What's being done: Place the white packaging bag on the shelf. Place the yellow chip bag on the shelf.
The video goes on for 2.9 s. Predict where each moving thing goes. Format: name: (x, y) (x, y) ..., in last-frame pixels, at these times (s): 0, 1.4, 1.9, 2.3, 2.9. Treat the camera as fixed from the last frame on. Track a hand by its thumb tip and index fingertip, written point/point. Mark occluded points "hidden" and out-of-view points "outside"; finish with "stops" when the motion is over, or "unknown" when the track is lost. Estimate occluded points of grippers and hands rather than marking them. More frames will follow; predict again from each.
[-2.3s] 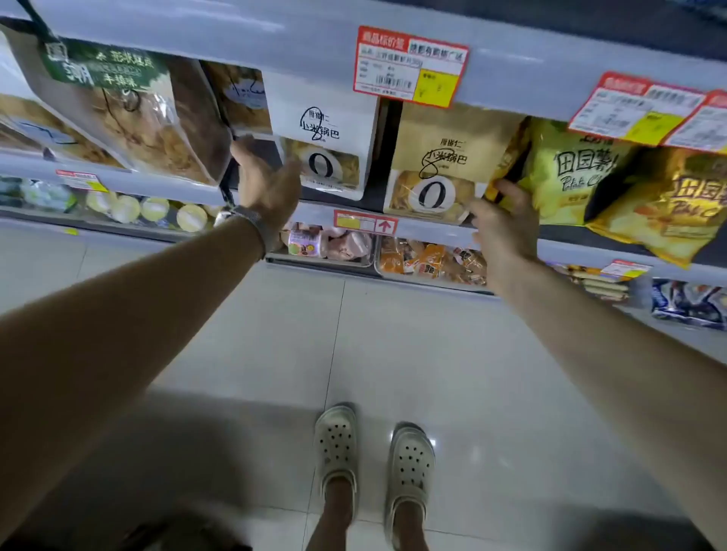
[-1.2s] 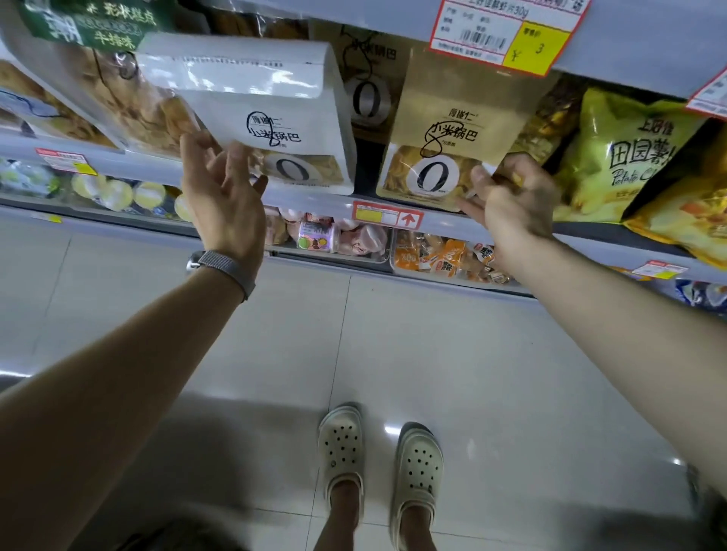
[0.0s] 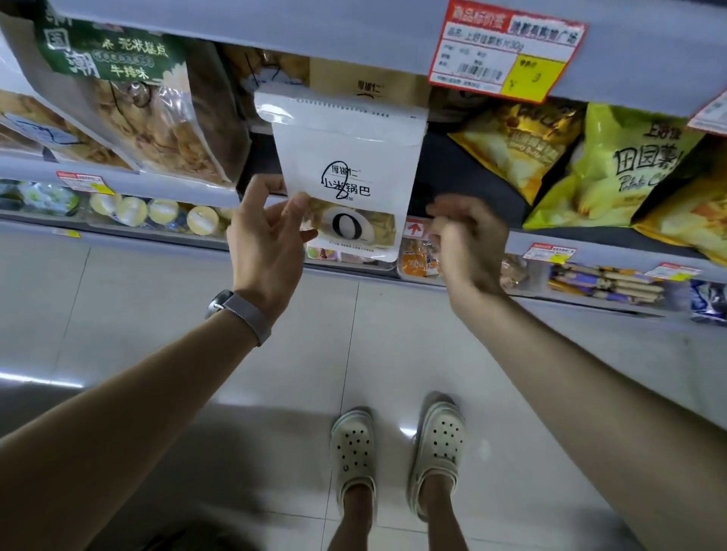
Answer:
white rice cracker pouch: (344, 173) (484, 147) stops
left hand: (301, 194)/(298, 194) (424, 202)/(413, 167) (426, 209)/(415, 170) (468, 268)/(460, 270) (596, 279)/(568, 250)
right hand: (433, 226)/(431, 202) (508, 183)/(517, 187) (508, 189)/(512, 189) (530, 244)/(530, 232) outside

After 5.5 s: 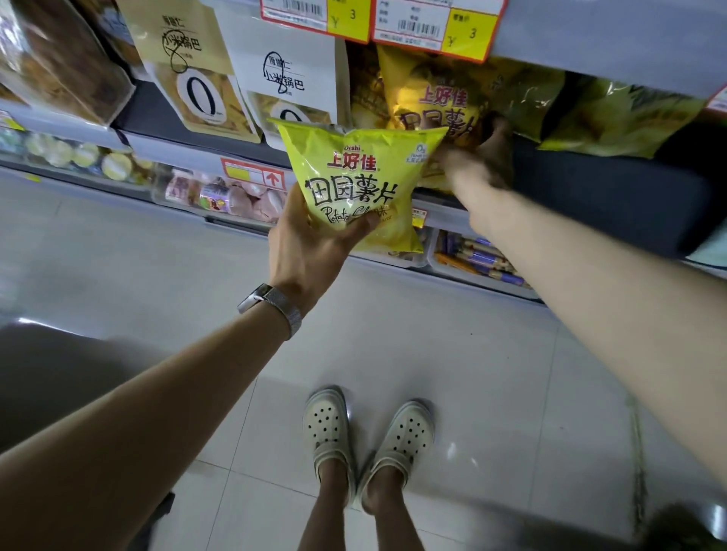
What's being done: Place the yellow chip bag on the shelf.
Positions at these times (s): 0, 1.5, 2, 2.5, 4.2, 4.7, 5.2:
lime-yellow chip bag: (358, 184) (563, 145) (543, 179) stops
golden-yellow chip bag: (437, 105) (404, 137) stops
left hand: (378, 214)/(333, 184) (551, 196)/(521, 147) (511, 226)/(502, 192) (626, 309)/(599, 294) outside outside outside
right hand: (418, 127)/(474, 118) (589, 167)/(595, 159) (589, 229)/(600, 214) (667, 358)/(683, 338) outside outside outside

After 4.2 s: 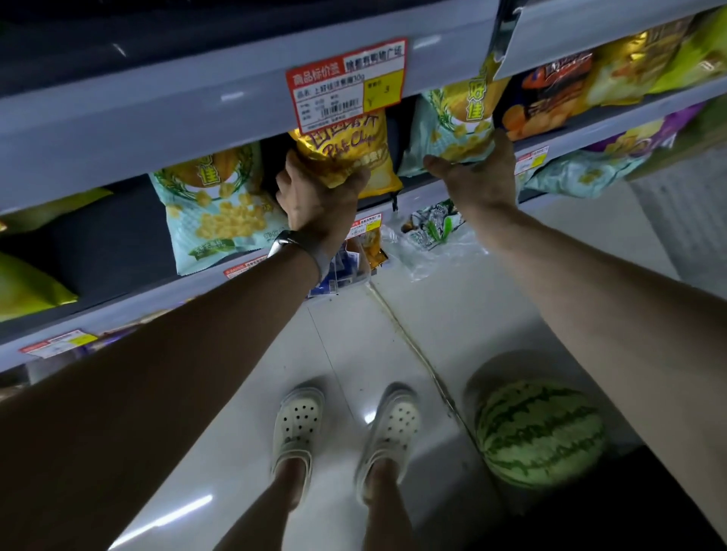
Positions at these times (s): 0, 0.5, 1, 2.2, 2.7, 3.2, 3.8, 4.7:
golden-yellow chip bag: (346, 153) (358, 152) (352, 165) (271, 225) (382, 175) (446, 122) (444, 122) (451, 116)
light teal snack bag: (457, 123) (458, 117) (448, 122) (323, 138) (295, 169) stops
left hand: (364, 166)/(297, 145) (388, 142)/(318, 144) (384, 181)/(321, 174) (301, 276)/(245, 247) (418, 219)/(353, 198) (483, 139)/(412, 128) (454, 147)/(410, 143) (465, 202)/(441, 179)
right hand: (420, 153)/(476, 134) (427, 131)/(479, 114) (426, 140)/(477, 111) (319, 189)/(352, 146) (434, 195)/(429, 206) (477, 139)/(471, 144) (476, 130)/(457, 122) (515, 163)/(507, 136)

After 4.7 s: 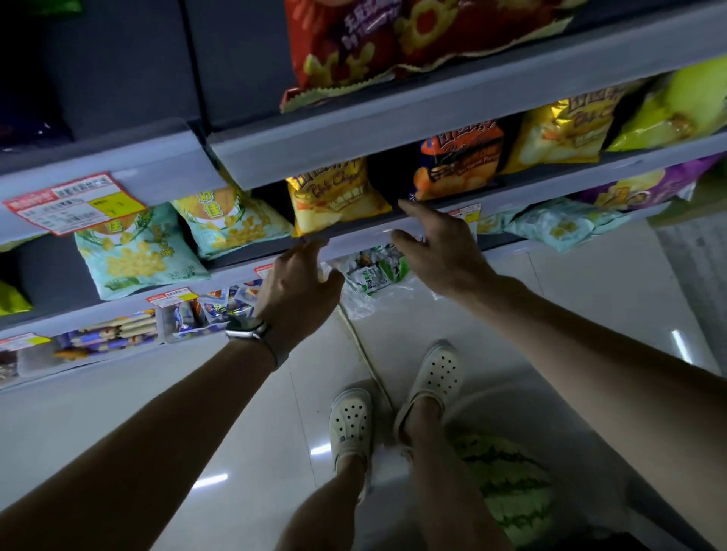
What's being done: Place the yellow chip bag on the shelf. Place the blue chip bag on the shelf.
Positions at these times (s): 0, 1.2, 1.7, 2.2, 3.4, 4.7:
blue and orange chip bag: (458, 161) hidden hidden (392, 210) (423, 213) (567, 118)
golden-yellow chip bag: (565, 131) (550, 116) (522, 124) (492, 133) (443, 141) (443, 156)
right hand: (392, 231)/(402, 200) (535, 129)/(599, 113) unknown

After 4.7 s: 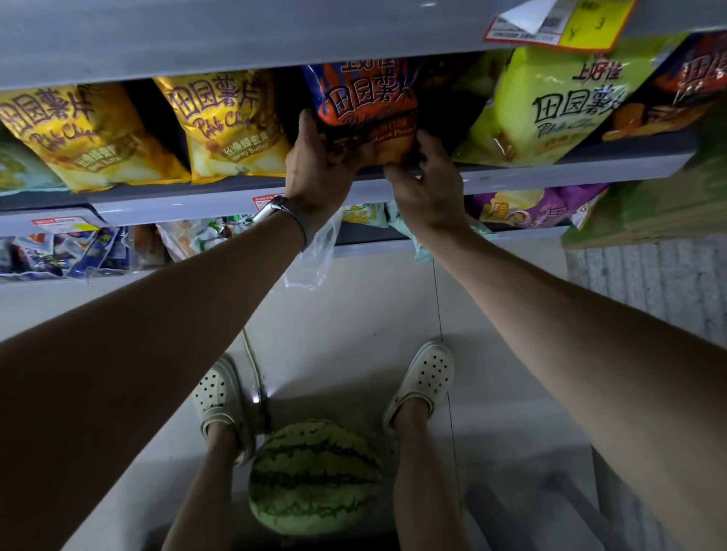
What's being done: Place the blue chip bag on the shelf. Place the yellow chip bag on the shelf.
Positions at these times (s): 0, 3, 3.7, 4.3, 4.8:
lime-yellow chip bag: (562, 105) (424, 171) (408, 192) (532, 193) (700, 102)
blue and orange chip bag: (676, 89) (604, 102) (508, 102) (494, 118) (494, 118)
left hand: (368, 148)/(330, 122) (456, 212)/(410, 157) (429, 231)/(382, 180) (546, 235)/(506, 177) (718, 145)/(651, 117)
right hand: (386, 161)/(399, 137) (539, 140)/(591, 133) (467, 162)/(530, 114) (615, 201)/(603, 194) (707, 157)/outside

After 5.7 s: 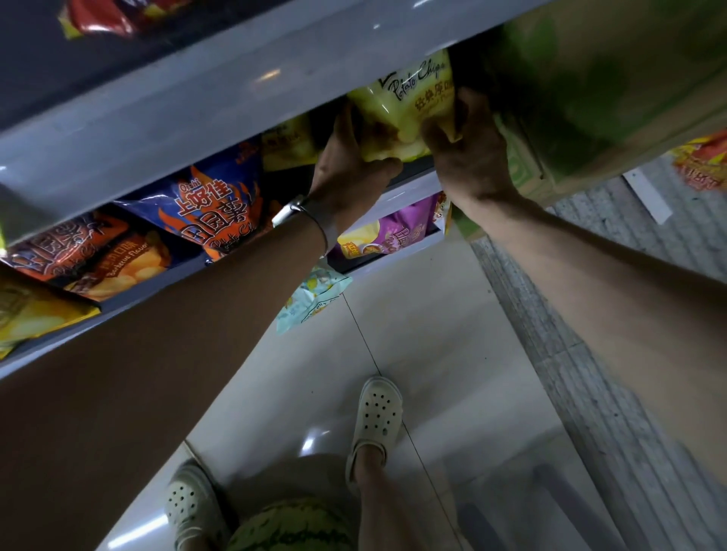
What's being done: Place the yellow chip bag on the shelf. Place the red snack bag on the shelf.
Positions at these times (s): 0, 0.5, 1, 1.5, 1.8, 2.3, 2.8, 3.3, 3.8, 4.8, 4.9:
lime-yellow chip bag: (407, 105) (399, 144) stops
left hand: (399, 165)/(375, 122) (366, 233)/(368, 206) outside/(70, 374) unknown
right hand: (424, 119)/(449, 97) (428, 189)/(434, 181) (162, 412)/(214, 358) unknown

